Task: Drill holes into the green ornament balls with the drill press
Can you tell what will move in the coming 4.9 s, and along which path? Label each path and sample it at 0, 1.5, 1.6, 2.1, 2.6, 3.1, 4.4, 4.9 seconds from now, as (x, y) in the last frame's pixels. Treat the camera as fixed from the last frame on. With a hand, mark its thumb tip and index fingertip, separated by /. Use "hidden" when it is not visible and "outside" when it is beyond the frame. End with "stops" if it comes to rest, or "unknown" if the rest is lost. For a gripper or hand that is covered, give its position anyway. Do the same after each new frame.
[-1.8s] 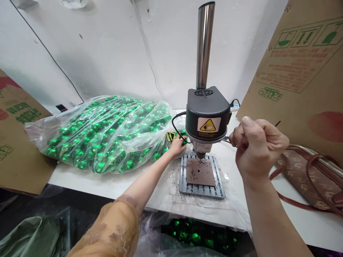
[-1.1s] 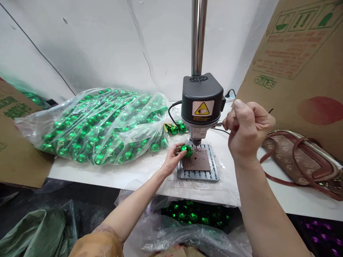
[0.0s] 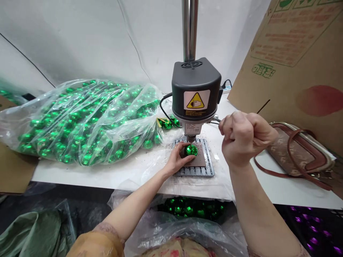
shiny green ornament ball: (191, 151) (191, 213) hidden hidden hidden hidden hidden hidden
shiny green ornament ball: hidden hidden hidden hidden (172, 141) (186, 145) (191, 150) (192, 151)
drill press lever with red knob: (222, 124) (221, 119) (220, 118) (218, 117) (221, 119) (223, 119) (222, 123) (220, 126)
left hand: (195, 156)/(191, 145) (198, 228)/(195, 205) (187, 200)/(186, 191) (174, 123)/(174, 120) (168, 136)/(170, 135) (185, 145)/(184, 137) (194, 156)/(189, 145) (194, 156)/(189, 145)
right hand: (235, 115)/(244, 140) (235, 95)/(236, 122) (234, 96)/(236, 122) (234, 97)/(238, 125) (236, 99)/(237, 127) (237, 98)/(240, 127) (232, 123)/(241, 144) (227, 133)/(238, 150)

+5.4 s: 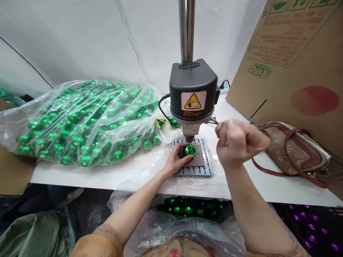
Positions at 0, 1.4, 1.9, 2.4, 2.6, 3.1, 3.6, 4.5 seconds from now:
shiny green ornament ball: hidden (171, 126) (178, 146) (186, 147) (189, 149) (191, 151) stops
left hand: (193, 155)/(188, 145) (178, 124)/(177, 119) (178, 145)/(177, 139) (188, 151)/(185, 140) (191, 155)/(187, 143) (195, 158)/(189, 145) stops
right hand: (227, 123)/(233, 145) (230, 101)/(234, 125) (232, 99)/(234, 126) (234, 99)/(235, 127) (234, 99)/(237, 127) (232, 109)/(237, 135) (227, 127)/(236, 146) (230, 115)/(235, 138)

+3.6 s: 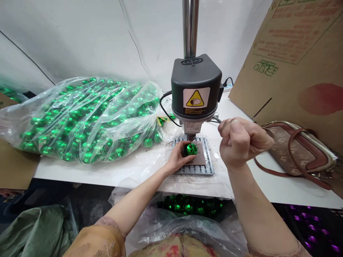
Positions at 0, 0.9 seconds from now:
right hand: (231, 126)/(239, 145) (234, 112)/(239, 137)

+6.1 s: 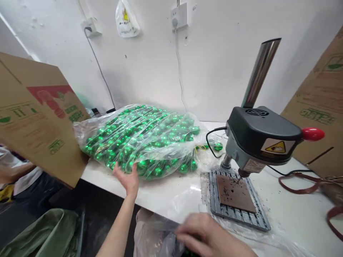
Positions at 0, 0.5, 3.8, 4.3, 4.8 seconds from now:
large clear bag of green ornaments: (139, 141) (140, 136) (152, 131) (151, 135) (150, 135)
left hand: (136, 163)/(116, 162) (124, 131)/(122, 133) (157, 123)/(155, 124) (152, 136)/(152, 134) (155, 137)/(150, 132)
right hand: (183, 235)/(177, 232) (168, 148)/(164, 147) (147, 156)/(151, 151) (168, 159)/(166, 153) (172, 161)/(175, 153)

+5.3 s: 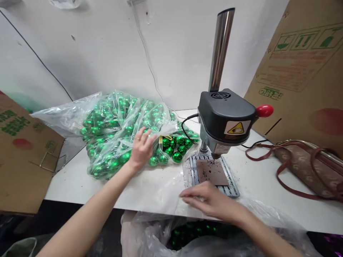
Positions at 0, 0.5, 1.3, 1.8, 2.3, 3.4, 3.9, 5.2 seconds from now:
shiny green ornament ball: hidden hidden (175, 164) (198, 164) (203, 161) (214, 167) stops
drill press lever with red knob: (260, 114) (260, 114) (260, 114) (260, 115) (261, 116) (261, 118) (263, 139) (250, 145)
left hand: (151, 144)/(156, 135) (182, 164)/(183, 154) (182, 166)/(177, 156) (196, 157)/(199, 159) (204, 159)/(198, 154) (220, 175)/(213, 161) stops

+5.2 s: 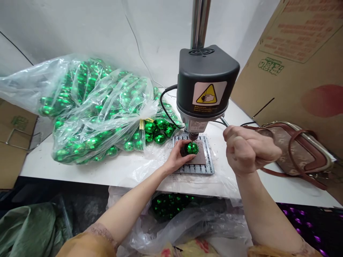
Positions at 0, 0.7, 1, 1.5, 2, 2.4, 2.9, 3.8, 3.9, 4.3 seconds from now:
shiny green ornament ball: (192, 148) (174, 207) hidden hidden hidden hidden hidden hidden hidden hidden
shiny green ornament ball: hidden (158, 140) (158, 140) (161, 140) (185, 144) (190, 146) (193, 148) stops
drill press lever with red knob: (226, 124) (230, 114) (231, 114) (232, 113) (233, 114) (234, 113) (235, 114) (229, 121) (229, 122) (227, 124)
left hand: (195, 156)/(190, 143) (185, 207)/(179, 191) (161, 137)/(160, 133) (168, 139)/(165, 134) (183, 142)/(180, 136) (190, 149)/(185, 139) (194, 153)/(190, 142) stops
right hand: (230, 140)/(243, 156) (256, 77)/(256, 115) (259, 75)/(256, 116) (263, 75)/(257, 117) (265, 75)/(255, 116) (265, 75)/(251, 114) (263, 78)/(254, 116) (245, 125)/(251, 148) (242, 128)/(250, 149) (233, 137)/(246, 154)

